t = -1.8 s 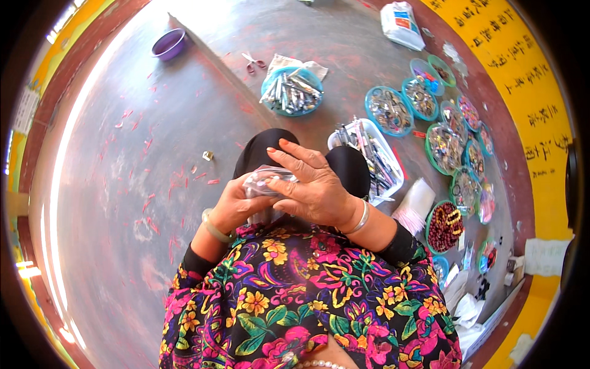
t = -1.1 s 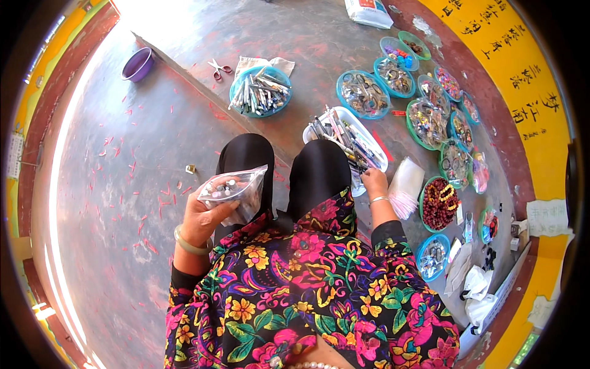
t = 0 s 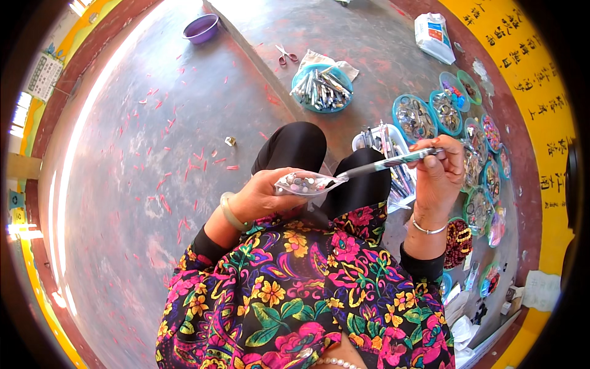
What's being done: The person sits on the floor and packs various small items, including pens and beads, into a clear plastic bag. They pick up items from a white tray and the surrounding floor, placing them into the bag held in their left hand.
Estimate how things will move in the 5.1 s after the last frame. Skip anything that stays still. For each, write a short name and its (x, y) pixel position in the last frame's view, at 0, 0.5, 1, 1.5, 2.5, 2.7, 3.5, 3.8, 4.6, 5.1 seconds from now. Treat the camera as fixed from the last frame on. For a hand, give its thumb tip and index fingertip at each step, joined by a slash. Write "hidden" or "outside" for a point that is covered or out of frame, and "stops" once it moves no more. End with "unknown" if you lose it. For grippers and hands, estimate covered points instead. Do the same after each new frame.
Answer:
clear zip bag of pens: (304, 188) (306, 190) (306, 187) (302, 184) (304, 182) (302, 181) (300, 177) (285, 173) (292, 172) (293, 174)
black and teal pen: (389, 163) (363, 165) (339, 174) (331, 177) (329, 175) (326, 176) hidden hidden hidden hidden
slim white pen: hidden hidden hidden hidden hidden hidden hidden hidden (415, 202) (377, 216)
left hand: (303, 202)/(314, 177) (306, 205)/(316, 180) (307, 202)/(315, 177) (302, 195)/(311, 173) (304, 194)/(313, 171) (304, 192)/(314, 169) (300, 182)/(308, 161) (281, 180)/(288, 159) (288, 178)/(294, 159) (289, 180)/(297, 161)
right hand: (427, 158)/(435, 140) (385, 155)/(385, 136) (347, 173)/(343, 160) (332, 181)/(330, 170) (335, 175)/(332, 169) (332, 176)/(330, 171) (326, 176)/(322, 166) (428, 150)/(424, 145) (422, 202)/(421, 202) (393, 199)/(390, 194)

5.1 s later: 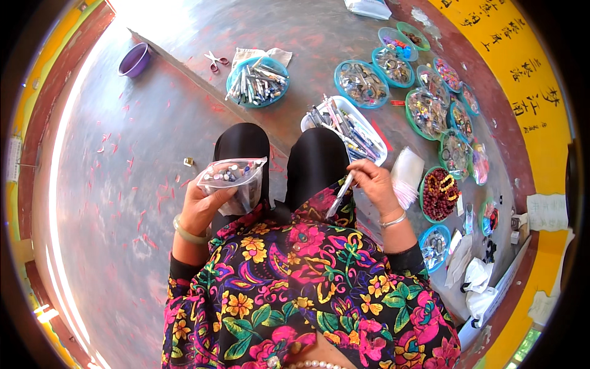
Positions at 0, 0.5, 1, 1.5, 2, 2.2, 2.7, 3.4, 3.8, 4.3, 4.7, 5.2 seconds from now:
slim white pen: (341, 194) (338, 191) (304, 144) (259, 159) hidden hidden hidden hidden hidden hidden hidden hidden
pale grey-white pen: hidden hidden hidden hidden hidden hidden hidden hidden (357, 146) (359, 141) (321, 134) (284, 148)
left hand: (233, 189)/(235, 168) (236, 188)/(240, 166) (247, 195)/(251, 169) (248, 194)/(251, 169) (245, 192)/(248, 166) (244, 191)/(247, 166) (235, 196)/(238, 171) (229, 187)/(229, 165) (231, 186)/(232, 164) (234, 187)/(237, 163) (237, 188)/(238, 162) (239, 191)/(241, 164)
right hand: (353, 172)/(349, 167) (338, 208)/(330, 200) (334, 137)/(353, 96) (267, 157)/(260, 135) (256, 172)/(255, 164) (252, 175)/(250, 169) (380, 92)/(374, 86) (351, 163)/(352, 161) (355, 156)/(355, 156) (361, 133)/(355, 126) (344, 142)/(340, 129) (313, 126)/(309, 111)

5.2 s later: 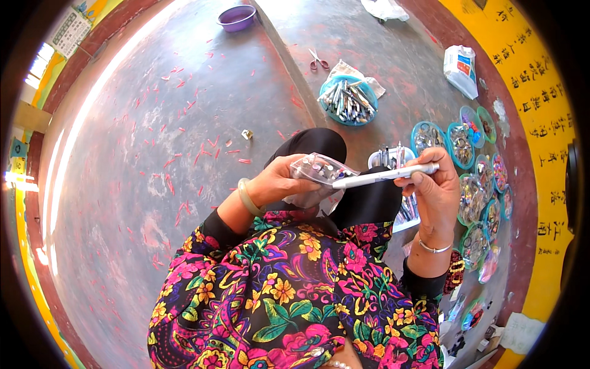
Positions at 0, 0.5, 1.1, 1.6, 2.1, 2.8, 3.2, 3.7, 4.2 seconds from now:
clear zip bag of pens: (319, 177) (321, 180) (323, 181) (314, 180) (304, 174) (315, 175) (318, 178) (318, 179) (323, 181)
pale grey-white pen: (385, 175) (367, 167) (334, 158) (316, 169) hidden hidden hidden hidden hidden
clear and blue pen: hidden hidden hidden hidden hidden hidden hidden (421, 197) (407, 183)
right hand: (416, 171)/(417, 158) (398, 161)/(394, 155) (345, 155)/(344, 141) (326, 171)/(324, 160) (310, 194)/(319, 168) (404, 206)/(405, 204) (390, 216)/(391, 219) (415, 205)/(414, 199) (419, 196)/(422, 191)

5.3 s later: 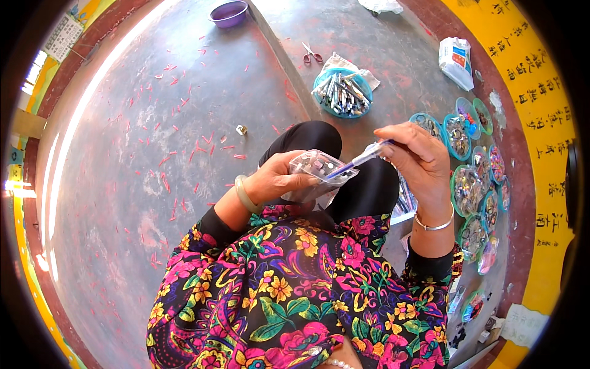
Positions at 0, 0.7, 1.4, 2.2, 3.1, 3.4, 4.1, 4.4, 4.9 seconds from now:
clear zip bag of pens: (319, 174) (312, 173) (307, 172) (312, 168) (299, 162) (299, 164) (304, 163) (309, 164) (312, 165)
pink pen with cream tip: hidden hidden hidden hidden hidden hidden (417, 188) (386, 210) (401, 202)
left hand: (316, 182)/(329, 164) (313, 177)/(324, 162) (312, 189)/(317, 159) (313, 184)/(317, 153) (300, 174)/(301, 147) (301, 174)/(301, 149) (304, 176)/(309, 149) (308, 176)/(315, 150) (312, 177)/(322, 153)
right hand: (384, 149)/(384, 134) (330, 174)/(332, 166) (329, 181)/(329, 162) (332, 181)/(332, 163) (402, 194)/(404, 189) (401, 193)/(402, 190) (419, 186)/(426, 182) (390, 205)/(383, 196) (396, 205)/(404, 189)

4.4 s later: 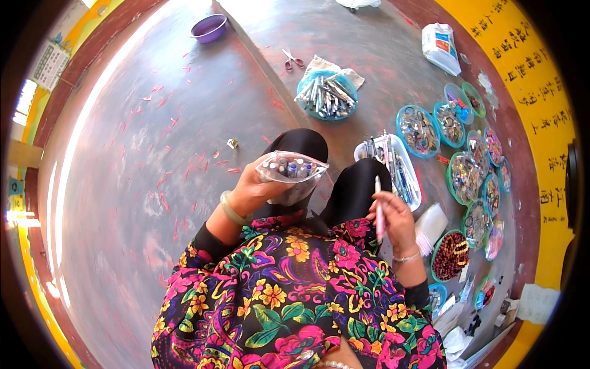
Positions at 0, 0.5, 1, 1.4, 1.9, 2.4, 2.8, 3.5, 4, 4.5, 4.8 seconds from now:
pink pen with cream tip: (379, 209) (391, 202) (354, 164) (324, 169) hidden hidden hidden hidden hidden hidden hidden
pale pink capped pen: hidden hidden hidden hidden hidden hidden hidden hidden hidden (424, 173) (417, 186)
left hand: (292, 186)/(297, 159) (296, 186)/(304, 161) (303, 197)/(311, 166) (301, 197)/(310, 165) (299, 193)/(305, 162) (299, 191)/(304, 162) (292, 188)/(297, 159) (284, 190)/(289, 162) (283, 191)/(288, 160) (286, 190)/(293, 162) (287, 189)/(294, 160)
right hand: (383, 204)/(375, 196) (387, 204)/(392, 188) (376, 167)/(401, 131) (336, 169)/(348, 139) (303, 179)/(303, 171) (308, 185)/(307, 176) (302, 186)/(301, 178) (393, 153)/(397, 144) (403, 173)/(404, 174) (435, 169)/(437, 166) (435, 174)/(437, 167)

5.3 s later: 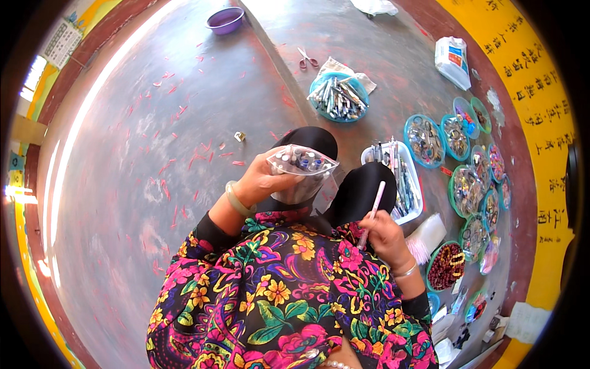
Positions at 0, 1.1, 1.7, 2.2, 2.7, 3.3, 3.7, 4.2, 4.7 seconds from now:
pale pink capped pen: (372, 213) (356, 156) (327, 165) hidden hidden hidden hidden hidden hidden
left hand: (299, 180)/(307, 155) (306, 190)/(317, 163) (304, 185)/(315, 160) (301, 183)/(309, 157) (296, 184)/(303, 158) (298, 203)/(304, 156) (301, 195)/(301, 149) (290, 181)/(288, 143) (295, 183)/(293, 145)
right hand: (370, 231)/(363, 224) (366, 159)/(401, 121) (332, 166)/(338, 141) (319, 178)/(316, 168) (316, 186)/(312, 175) (313, 205)/(313, 196) (314, 194)/(315, 183) (418, 183)/(418, 179) (394, 205)/(397, 203)

